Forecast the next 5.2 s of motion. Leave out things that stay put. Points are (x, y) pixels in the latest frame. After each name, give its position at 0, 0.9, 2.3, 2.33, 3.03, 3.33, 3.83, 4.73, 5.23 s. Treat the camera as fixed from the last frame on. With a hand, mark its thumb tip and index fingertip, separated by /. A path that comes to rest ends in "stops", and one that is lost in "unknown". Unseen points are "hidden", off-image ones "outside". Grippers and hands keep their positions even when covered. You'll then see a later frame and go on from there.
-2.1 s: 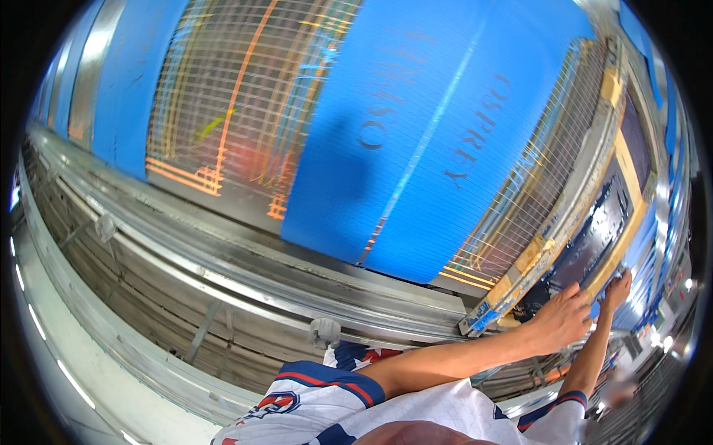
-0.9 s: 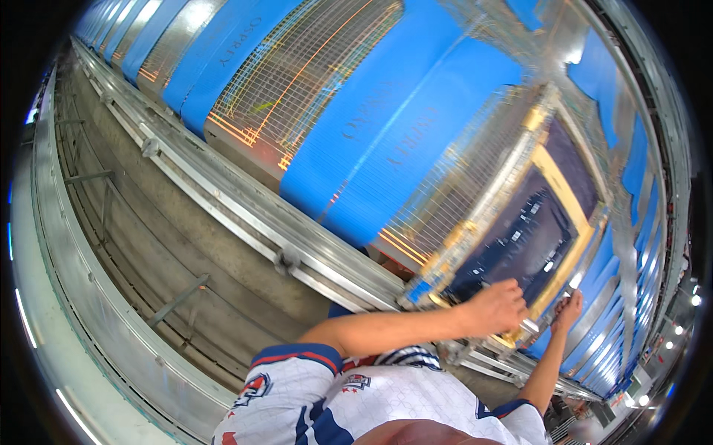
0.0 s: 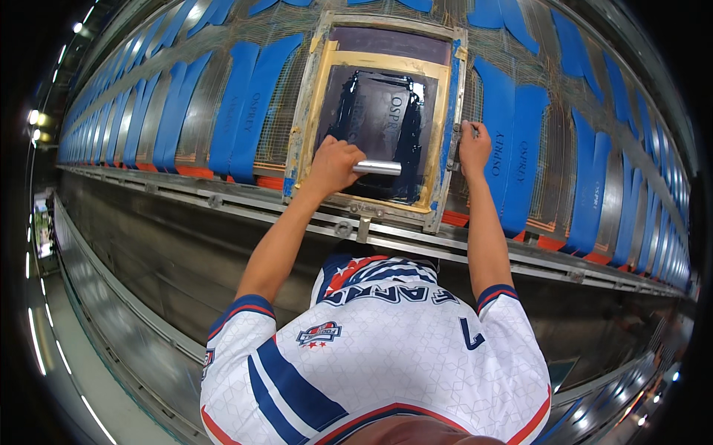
metal screen-printing frame with yellow tape: (381, 117) (370, 113) (370, 113) (370, 113) (370, 113) (370, 113) (370, 113) (253, 106) (258, 110)
squeegee with silver metal handle: (365, 167) (383, 90) (380, 86) (379, 104) (384, 83) (382, 85) (361, 171) (238, 159) (245, 133)
left hand: (359, 174)/(360, 167) (369, 98)/(368, 89) (374, 103)/(371, 95) (373, 111)/(370, 103) (376, 91)/(374, 82) (378, 93)/(374, 85) (352, 178)/(356, 164) (236, 162)/(233, 156) (242, 140)/(239, 133)
right hand: (462, 122)/(465, 125) (418, 92)/(426, 86) (393, 104)/(397, 96) (393, 112)/(395, 103) (395, 95)/(400, 86) (395, 97)/(398, 90) (442, 120)/(458, 115) (325, 96)/(337, 102) (328, 104)/(340, 108)

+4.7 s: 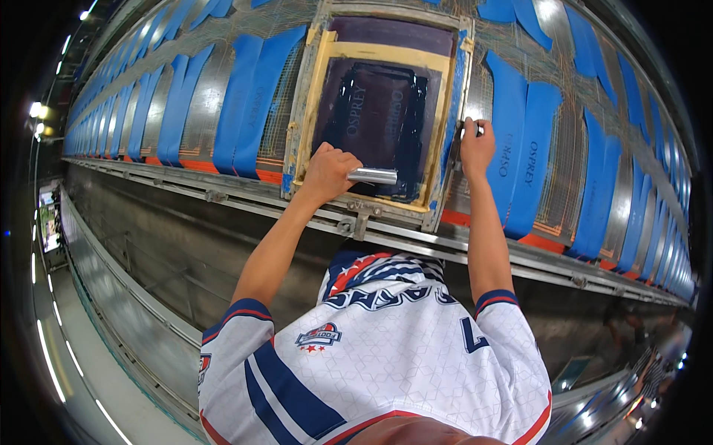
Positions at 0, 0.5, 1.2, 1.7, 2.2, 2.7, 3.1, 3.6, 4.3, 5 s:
metal screen-printing frame with yellow tape: (380, 110) (376, 113) (372, 107) (372, 107) (372, 107) (372, 107) (372, 107) (375, 112) (281, 100) (269, 101)
squeegee with silver metal handle: (362, 175) (366, 141) (376, 115) (384, 88) (373, 135) (385, 88) (386, 90) (365, 171) (263, 144) (260, 105)
left hand: (358, 177)/(357, 171) (360, 149)/(357, 140) (370, 119)/(369, 112) (378, 95)/(375, 88) (364, 137)/(363, 133) (377, 94)/(374, 89) (380, 97)/(376, 91) (357, 175)/(358, 164) (263, 149)/(260, 144) (256, 111)/(253, 106)
right hand: (467, 119)/(472, 126) (462, 125)/(470, 131) (390, 123)/(395, 117) (395, 98)/(402, 91) (388, 142)/(389, 136) (395, 98)/(401, 90) (395, 100)/(403, 92) (468, 115)/(480, 117) (358, 90)/(365, 97) (322, 83)/(338, 86)

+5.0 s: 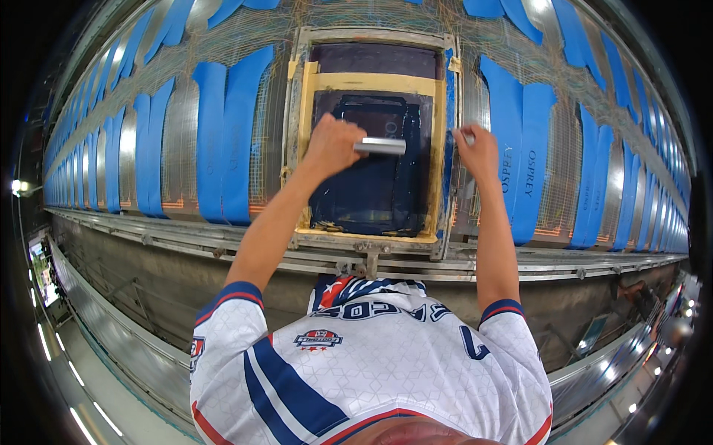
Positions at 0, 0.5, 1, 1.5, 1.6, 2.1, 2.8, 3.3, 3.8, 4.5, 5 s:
metal screen-printing frame with yellow tape: (371, 137) (371, 137) (371, 137) (371, 137) (371, 137) (371, 137) (371, 137) (370, 132) (248, 132) (222, 140) (222, 140)
squeegee with silver metal handle: (370, 146) (379, 116) (379, 142) (377, 148) (373, 193) (382, 101) (374, 203) (363, 207) (230, 202) (234, 116) (234, 180)
left hand: (364, 153)/(360, 147) (374, 123)/(370, 118) (372, 146)/(366, 142) (369, 153)/(365, 149) (362, 193)/(362, 190) (374, 111)/(370, 104) (364, 209)/(366, 199) (350, 207)/(351, 203) (229, 205)/(225, 202) (230, 126)/(224, 120) (229, 183)/(223, 179)
right hand: (452, 125)/(462, 127) (393, 124)/(399, 118) (395, 149)/(398, 142) (391, 155)/(393, 148) (391, 196)/(391, 191) (394, 112)/(402, 105) (409, 169)/(418, 147) (472, 125)/(473, 136) (321, 116)/(329, 130) (238, 109)/(255, 98) (248, 183)/(245, 177)

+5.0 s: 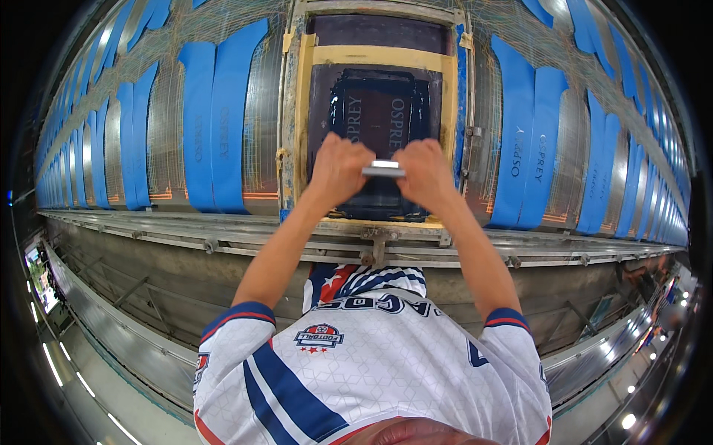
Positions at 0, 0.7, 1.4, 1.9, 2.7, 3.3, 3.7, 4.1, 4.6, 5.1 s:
metal screen-printing frame with yellow tape: (377, 111) (377, 111) (377, 111) (377, 111) (367, 111) (237, 109) (233, 116) stops
squeegee with silver metal handle: (380, 169) (388, 77) (390, 76) (383, 144) (367, 186) (228, 188) (232, 144) (236, 75) (238, 174) (245, 67)
left hand: (370, 172)/(367, 167) (383, 87)/(376, 79) (380, 87)/(375, 78) (372, 149)/(369, 146) (345, 188)/(352, 180) (226, 192)/(221, 186) (228, 154)/(220, 145) (234, 85)/(226, 78) (229, 179)/(224, 174) (237, 82)/(234, 69)
right hand: (399, 174)/(399, 167) (402, 91)/(408, 83) (403, 91)/(410, 83) (398, 154)/(401, 147) (481, 108)/(483, 116) (322, 91)/(332, 100) (317, 91)/(333, 90) (245, 85)/(255, 72) (255, 178)/(251, 168) (257, 78)/(263, 64)

